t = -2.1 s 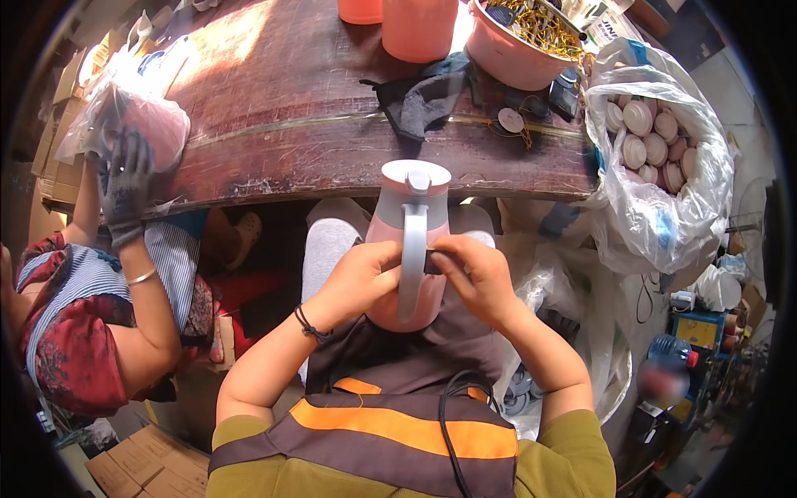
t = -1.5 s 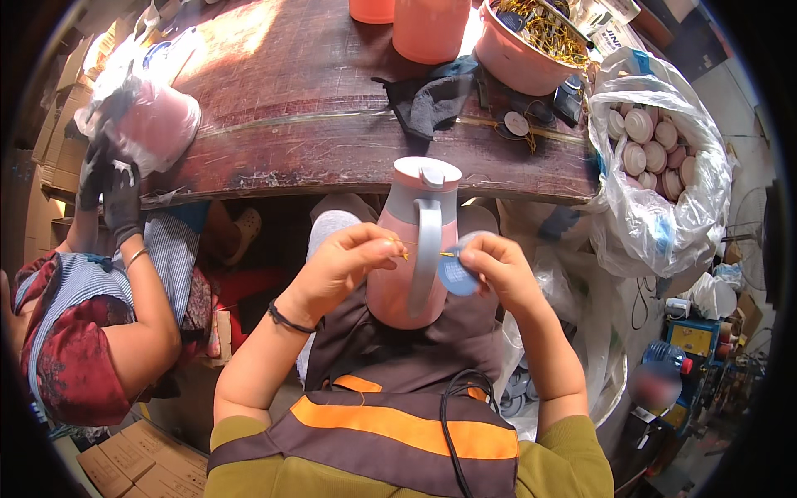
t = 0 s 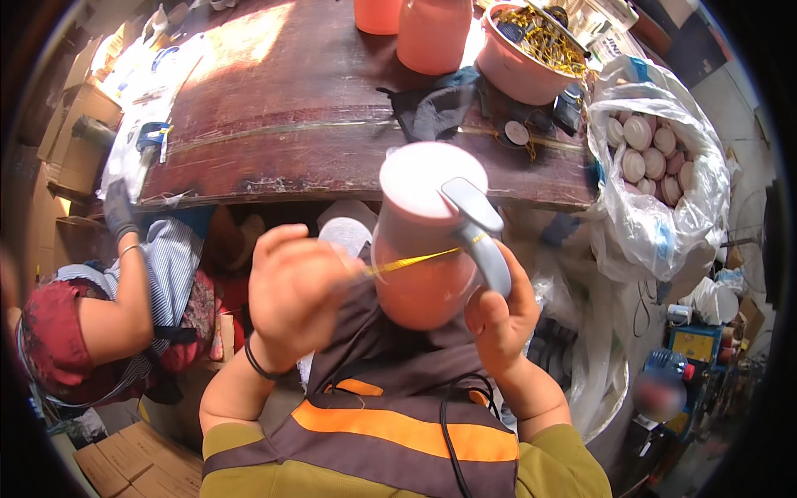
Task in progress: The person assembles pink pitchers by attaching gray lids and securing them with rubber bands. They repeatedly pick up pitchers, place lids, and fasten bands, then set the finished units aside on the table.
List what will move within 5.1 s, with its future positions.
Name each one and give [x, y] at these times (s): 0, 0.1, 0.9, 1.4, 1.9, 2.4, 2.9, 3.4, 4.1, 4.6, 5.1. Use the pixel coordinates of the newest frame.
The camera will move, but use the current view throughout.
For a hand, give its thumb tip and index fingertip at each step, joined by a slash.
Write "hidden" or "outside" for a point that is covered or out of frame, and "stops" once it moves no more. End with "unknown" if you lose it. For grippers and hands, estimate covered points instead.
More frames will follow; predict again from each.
pink pitcher with gray handle and lid: [426, 243] [401, 211] [180, 107] stops
pink pitcher with gray handle: [433, 31] [433, 31] [429, 20] [438, 286] [455, 324] [424, 299] [442, 273] [428, 264] [431, 263] [431, 255] [426, 268]
gray round base cap: hidden hidden hidden hidden hidden hidden [524, 272] [513, 264] [509, 264] [509, 252] [502, 283]
round hang tag with gold string: [349, 276] [329, 264] [154, 107] stops
left hand: [337, 270]/[351, 268] [318, 264]/[328, 259] [340, 217]/[337, 198] [391, 202]/[411, 176] [420, 244]/[395, 250] [365, 196]/[371, 206] [330, 237]/[353, 228] [313, 244]/[342, 230] [317, 245]/[345, 229] [321, 286]/[343, 259] [301, 233]/[328, 220]
right hand: [484, 299]/[488, 244] [464, 312]/[465, 241] outside [472, 186]/[457, 201] [476, 318]/[472, 316] [510, 329]/[516, 325] [498, 307]/[531, 282] [505, 317]/[513, 279] [505, 320]/[508, 283] [526, 273]/[496, 262] [497, 291]/[501, 253]

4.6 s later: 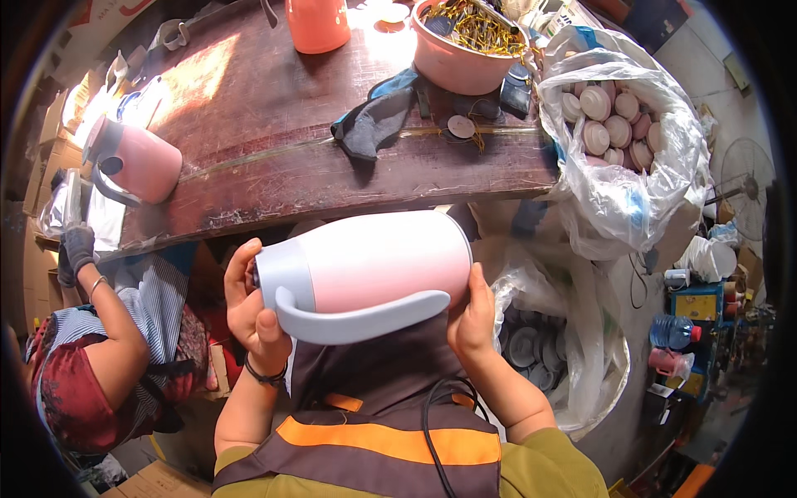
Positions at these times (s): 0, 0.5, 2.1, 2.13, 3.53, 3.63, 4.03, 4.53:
pink pitcher with gray handle: [367, 268] [368, 280] [396, 278] [393, 281] [359, 290] [357, 305] [350, 350] [369, 302]
gray round base cap: [463, 249] [457, 282] [364, 302] [364, 302] hidden hidden hidden hidden
pink lid with gray lever: hidden hidden [449, 241] [440, 249] [441, 271] [432, 297] [423, 348] [403, 228]
left hand: [261, 311]/[290, 282] [256, 261]/[281, 245] [367, 295]/[372, 271] [367, 297]/[372, 272] [409, 306]/[394, 290] [382, 300]/[375, 279] [368, 328]/[367, 314] [373, 280]/[360, 277]
right hand: [484, 268]/[452, 262] [451, 292]/[452, 252] [460, 283]/[478, 216] [455, 290]/[472, 223] [434, 273]/[432, 244] [437, 332]/[424, 281] [441, 416]/[399, 376] [427, 165]/[428, 155]

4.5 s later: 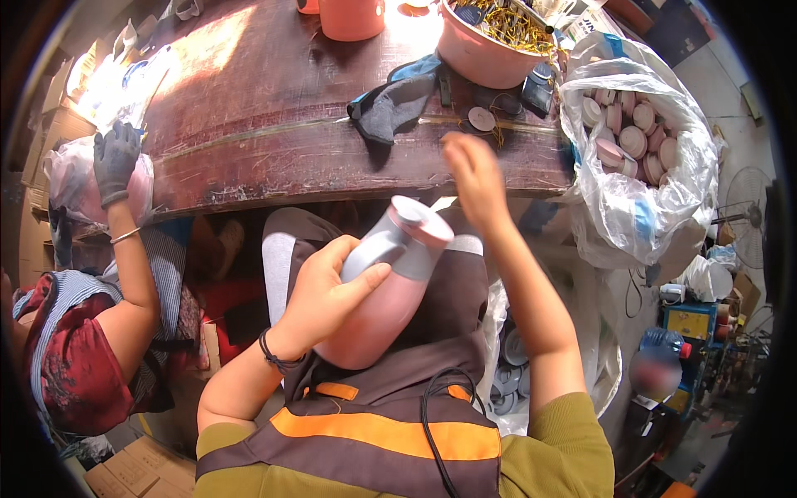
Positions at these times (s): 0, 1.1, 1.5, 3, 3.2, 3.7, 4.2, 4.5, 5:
pink pitcher with gray handle: [380, 293] [380, 281] [381, 281] [369, 298] [377, 297] [374, 251] [211, 131] [168, 100] [146, 88]
pink pitcher with gray handle: [352, 17] [352, 17] [352, 17] [352, 17] [352, 17] [352, 17] [352, 17] [352, 17] outside
pink lid with gray lever: [422, 219] [379, 203] [380, 203] [336, 231] [360, 226] [320, 186] [132, 80] [123, 69] [110, 60]
round hang tag with gold string: [481, 118] [405, 275] [407, 268] [306, 187] [336, 208] [344, 216] hidden hidden hidden
left hand: [388, 271]/[372, 265] [380, 269]/[386, 256] [381, 266]/[384, 264] [311, 190]/[305, 186] [334, 203]/[333, 193] [338, 274]/[338, 260] [221, 154]/[225, 146] [176, 128]/[169, 120] [198, 215]/[202, 208]
right hand: [450, 156]/[450, 147] [410, 259]/[412, 249] [414, 253]/[418, 238] [407, 298]/[399, 270] [419, 296]/[416, 266] [392, 249]/[358, 235] [389, 246]/[385, 208] [375, 118]/[377, 90] outside

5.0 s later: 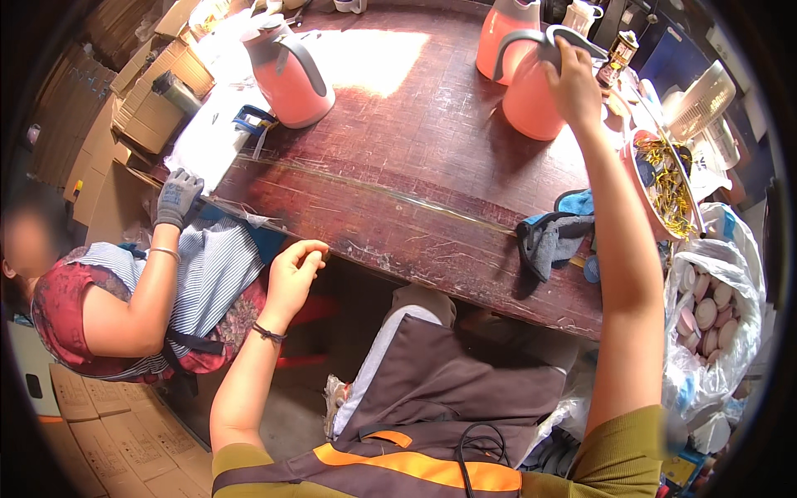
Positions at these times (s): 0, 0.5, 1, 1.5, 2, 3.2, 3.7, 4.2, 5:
pink pitcher with gray handle: [545, 90] [540, 422] [508, 420] [501, 418] [500, 401] [518, 400] [531, 403] [532, 397] [514, 390]
gray round base cap: hidden hidden hidden hidden [533, 419] [568, 407] [583, 400] [579, 385] [551, 408]
left hand: [322, 253]/[327, 247] [503, 429]/[523, 398] [484, 402]/[492, 381] [473, 394]/[482, 374] [448, 351]/[449, 332] [433, 360]/[439, 337] [440, 391]/[430, 329] [440, 410]/[442, 363] [425, 340]/[443, 311]
right hand: [548, 62]/[559, 41] [544, 431]/[564, 408] [526, 434]/[526, 439] [540, 434]/[544, 438] [560, 402]/[555, 391] [557, 442]/[563, 412] [576, 432]/[574, 408] [584, 403]/[574, 397] [553, 407]/[551, 378]

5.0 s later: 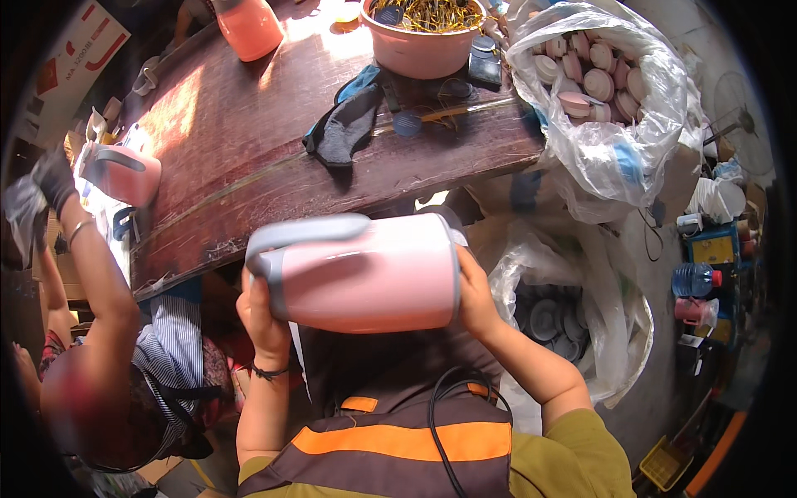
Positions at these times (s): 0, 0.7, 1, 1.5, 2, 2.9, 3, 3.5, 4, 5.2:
pink pitcher with gray handle: [359, 274] [378, 290] [389, 287] [396, 290] [358, 368] [347, 361] [358, 350] [360, 289] [361, 277] [361, 276]
pink lid with gray lever: [574, 103] [574, 103] [567, 99] [456, 267] [432, 370] [424, 361] [422, 316] [350, 208] [347, 200] [344, 201]
round hang tag with gold string: [406, 123] [406, 123] [406, 123] [406, 123] [406, 123] [406, 123] [406, 123] [406, 118] [420, 187] [386, 274]
left hand: [253, 279]/[271, 251] [294, 302]/[292, 268] [353, 307]/[347, 291] [403, 307]/[393, 285] [390, 350]/[394, 330] [378, 336]/[376, 316] [386, 327]/[365, 314] [348, 266]/[349, 267] [349, 273]/[362, 247] [336, 274]/[346, 266]
right hand: [446, 267]/[432, 243] [558, 99]/[567, 83] [556, 103]/[581, 92] [451, 312]/[436, 232] [446, 394]/[417, 391] [444, 406]/[402, 379] [428, 355]/[397, 307] [392, 164]/[407, 124] [440, 195]/[433, 187] [394, 274]/[385, 265]

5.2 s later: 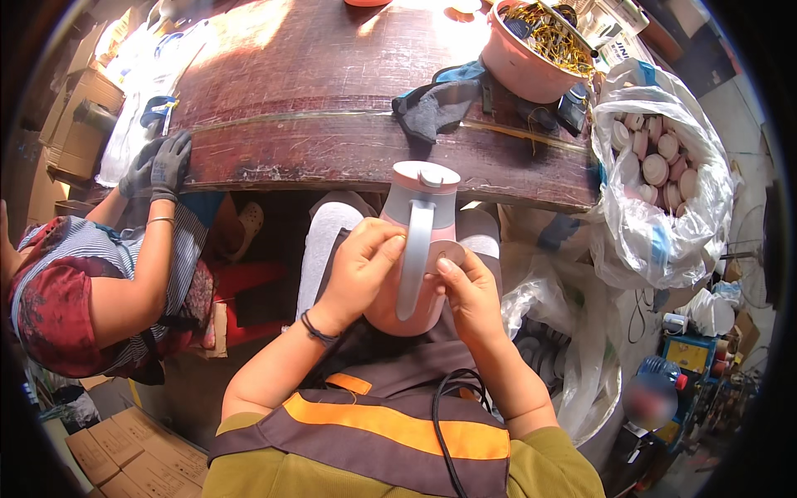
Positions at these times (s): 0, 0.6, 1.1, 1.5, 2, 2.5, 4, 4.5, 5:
pink pitcher with gray handle: [413, 253] [411, 246] [412, 246] [411, 265] [396, 246] [281, 116] hidden hidden [207, 45]
pink pitcher with gray handle: [367, 2] [367, 2] [367, 2] [367, 2] [367, 2] [367, 2] [281, 43] [271, 72] [314, 154]
pink lid with gray lever: [426, 174] [423, 171] [418, 168] [417, 185] [398, 167] [254, 48] hidden hidden hidden
round hang tag with gold string: [445, 259] [443, 267] [406, 227] [372, 216] [400, 255] [296, 125] hidden hidden hidden
left hand: [391, 241]/[402, 237] [407, 278]/[437, 258] [395, 227]/[404, 216] [364, 199]/[361, 189] [375, 301]/[353, 286] [277, 157]/[279, 151] [273, 21]/[258, 12] [274, 47]/[256, 36] [227, 104]/[252, 106]
right hand: [447, 262]/[438, 251] [427, 277]/[413, 295] [420, 263]/[407, 241] [454, 275]/[442, 254] [453, 305]/[431, 259] [347, 275]/[338, 223] [524, 323]/[519, 318] [489, 337]/[490, 336] [560, 338]/[565, 319]

